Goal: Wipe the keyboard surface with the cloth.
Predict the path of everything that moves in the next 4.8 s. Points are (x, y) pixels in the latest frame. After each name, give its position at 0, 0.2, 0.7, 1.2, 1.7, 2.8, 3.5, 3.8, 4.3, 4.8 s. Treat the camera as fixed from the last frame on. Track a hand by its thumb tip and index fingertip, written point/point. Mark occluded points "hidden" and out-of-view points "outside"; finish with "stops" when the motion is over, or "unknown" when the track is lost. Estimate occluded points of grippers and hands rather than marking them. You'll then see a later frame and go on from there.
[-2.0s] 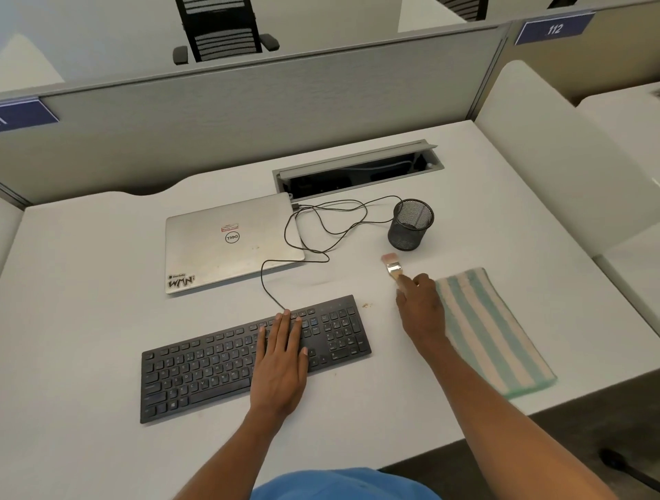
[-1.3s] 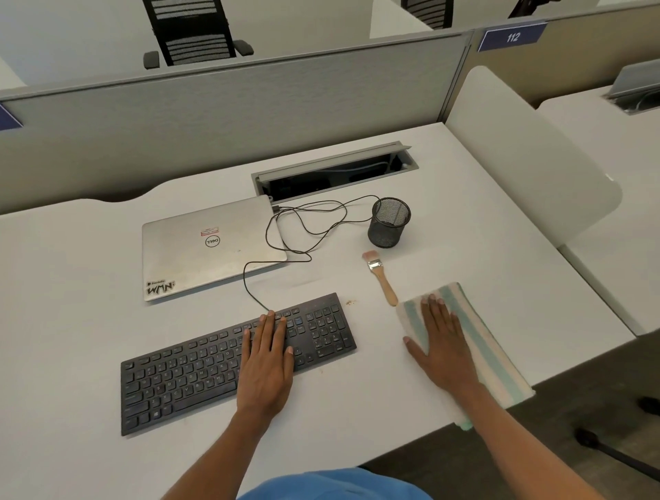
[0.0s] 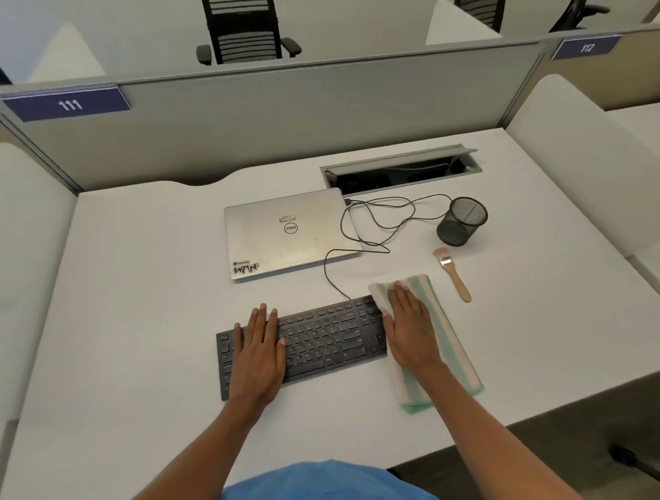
green and white striped cloth: (425, 340) (421, 339) (376, 345) (346, 350) (395, 335) (352, 366) (423, 339) (356, 352) (385, 346) (334, 358)
left hand: (278, 338)/(271, 312) (275, 341)/(267, 317) (274, 342)/(267, 317) (271, 342)/(267, 318) (271, 342)/(267, 318) (271, 343)/(267, 317) (271, 342)/(267, 317) (272, 342)/(269, 317) (238, 357)/(232, 327) (216, 364)/(213, 335)
right hand: (388, 312)/(393, 286) (381, 313)/(385, 287) (331, 329)/(335, 298) (304, 345)/(299, 311) (360, 315)/(361, 284) (315, 371)/(308, 336) (381, 318)/(384, 291) (313, 344)/(313, 312) (347, 328)/(350, 296) (292, 344)/(293, 310)

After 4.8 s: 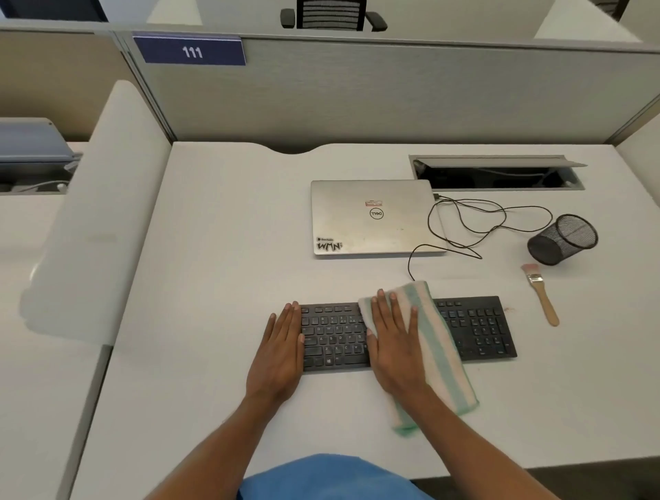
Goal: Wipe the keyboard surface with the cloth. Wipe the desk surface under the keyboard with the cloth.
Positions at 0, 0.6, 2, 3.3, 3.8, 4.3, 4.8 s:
green and white striped cloth: (419, 355) (350, 356) (487, 356) (469, 372) (574, 375) (616, 423) (583, 424)
black wired keyboard: (398, 333) (398, 333) (398, 333) (398, 333) (398, 333) (399, 328) (414, 267)
left hand: (298, 334)/(296, 306) (298, 337)/(300, 309) (294, 335)/(294, 308) (339, 334)/(325, 301) (419, 372)/(407, 299) (418, 367)/(414, 288) (440, 309)/(430, 226)
right hand: (373, 332)/(379, 298) (307, 335)/(313, 300) (451, 318)/(460, 291) (458, 332)/(449, 318) (605, 345)/(571, 344) (618, 390)/(598, 369) (534, 409)/(535, 372)

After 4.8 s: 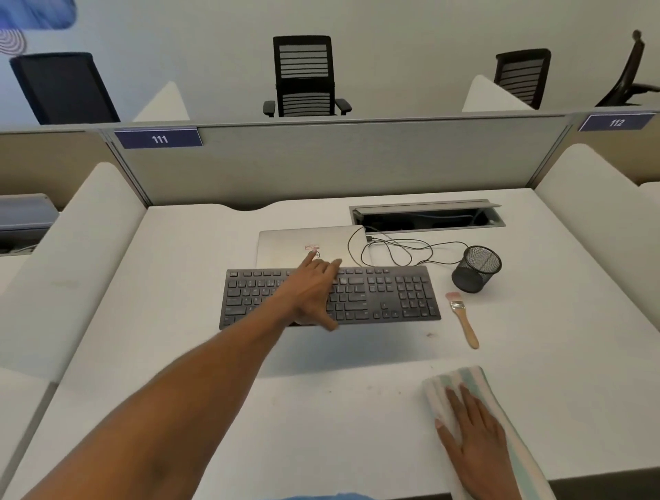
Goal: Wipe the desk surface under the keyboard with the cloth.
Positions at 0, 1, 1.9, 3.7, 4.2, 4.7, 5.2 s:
green and white striped cloth: (487, 438) (441, 359) (425, 379) (549, 494) (426, 435) (373, 358) (292, 345)
black wired keyboard: (330, 296) (340, 253) (323, 258) (315, 263) (309, 261) (308, 254) (308, 254)
left hand: (344, 330)/(338, 259) (350, 280)/(341, 220) (331, 287)/(326, 226) (319, 293)/(318, 236) (311, 289)/(313, 234) (305, 279)/(305, 228) (301, 279)/(301, 228)
right hand: (440, 425)/(448, 391) (439, 327)/(436, 314) (391, 355)/(399, 328) (530, 447)/(521, 457) (389, 428)/(403, 387) (339, 342)/(356, 315) (269, 335)/(262, 308)

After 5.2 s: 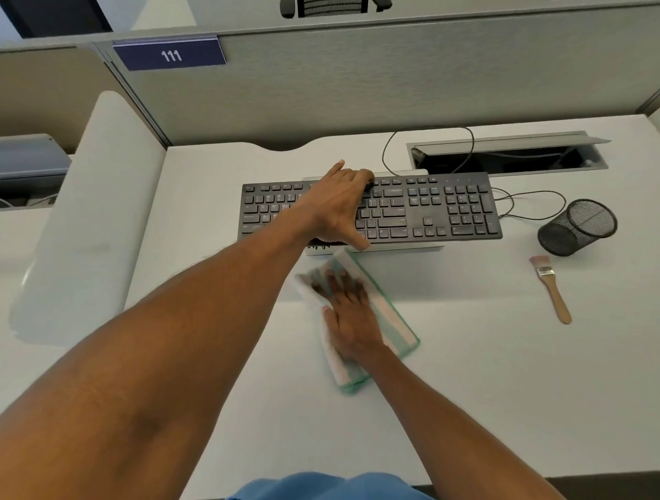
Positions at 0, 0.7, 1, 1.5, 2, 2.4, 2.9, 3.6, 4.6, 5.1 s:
green and white striped cloth: (356, 320) (347, 399) (457, 371) (466, 329) (349, 342) (347, 351) (456, 327) (295, 406) (485, 355) (356, 389)
black wired keyboard: (369, 211) (356, 233) (363, 230) (358, 222) (357, 221) (361, 231) (363, 234) (353, 256) (362, 247) (374, 269)
left hand: (372, 249)/(367, 182) (367, 270)/(362, 203) (373, 267)/(370, 199) (368, 260)/(363, 193) (362, 262)/(356, 196) (366, 270)/(360, 206) (370, 274)/(362, 207) (364, 293)/(355, 227) (375, 283)/(365, 222) (386, 305)/(377, 243)
right hand: (328, 308)/(319, 277) (316, 395)/(307, 359) (417, 356)/(428, 321) (423, 312)/(429, 279) (308, 336)/(297, 302) (306, 346)/(290, 314) (418, 300)/(429, 277) (249, 416)/(235, 383) (447, 328)/(455, 300) (321, 396)/(307, 363)

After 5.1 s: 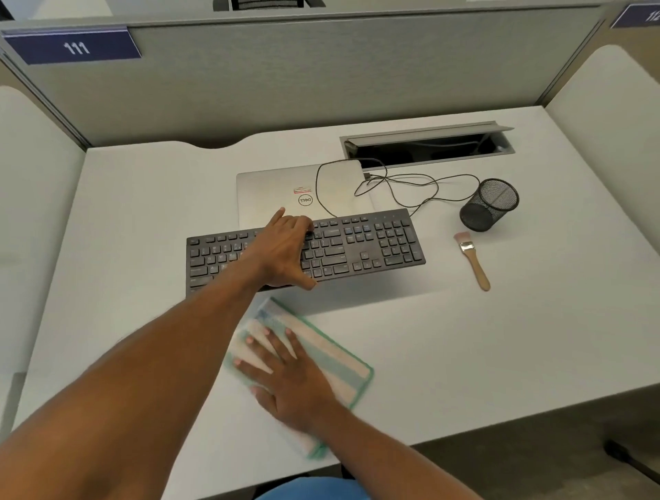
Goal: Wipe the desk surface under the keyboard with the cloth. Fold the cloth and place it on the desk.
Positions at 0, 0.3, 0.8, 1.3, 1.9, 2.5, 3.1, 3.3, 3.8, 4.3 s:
green and white striped cloth: (299, 373) (371, 380) (448, 383) (470, 386) (470, 385) (472, 386) (470, 387) (470, 390) (526, 383) (580, 359)
black wired keyboard: (305, 253) (314, 274) (316, 294) (315, 305) (315, 305) (314, 306) stops
left hand: (321, 287)/(310, 229) (331, 308)/(318, 247) (333, 327)/(323, 269) (330, 336)/(322, 281) (333, 339)/(326, 269) (336, 337)/(321, 262) (339, 336)/(324, 265) (357, 311)/(330, 265) (418, 334)/(416, 301) (450, 325)/(442, 294)
right hand: (264, 385)/(248, 354) (328, 380)/(316, 347) (407, 376)/(401, 341) (428, 379)/(423, 344) (427, 379)/(423, 343) (428, 379)/(425, 344) (433, 370)/(425, 338) (434, 372)/(426, 341) (500, 360)/(495, 331) (549, 336)/(542, 308)

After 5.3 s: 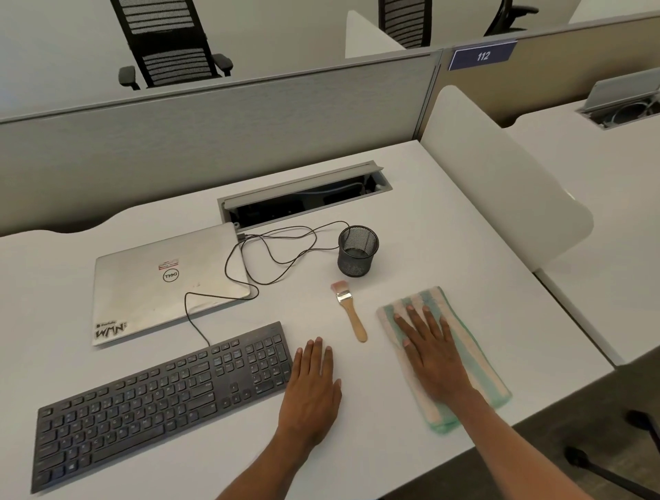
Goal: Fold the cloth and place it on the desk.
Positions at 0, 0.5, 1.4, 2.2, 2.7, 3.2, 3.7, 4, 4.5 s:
wooden-handled brush: (350, 310) (350, 310) (350, 310) (349, 308) (348, 314) (362, 309) (365, 228) (362, 239) (352, 241)
left hand: (334, 381)/(324, 355) (424, 377)/(417, 340) (354, 375)/(347, 341) (328, 366)/(314, 328) (331, 374)/(313, 327) (334, 374)/(314, 321) stops
right hand: (412, 340)/(403, 315) (436, 348)/(435, 318) (406, 343)/(409, 326) (349, 338)/(360, 328) (353, 338)/(360, 330) (366, 309)/(368, 304) (374, 221)/(380, 212) (365, 231)/(370, 215) (356, 226)/(357, 223)

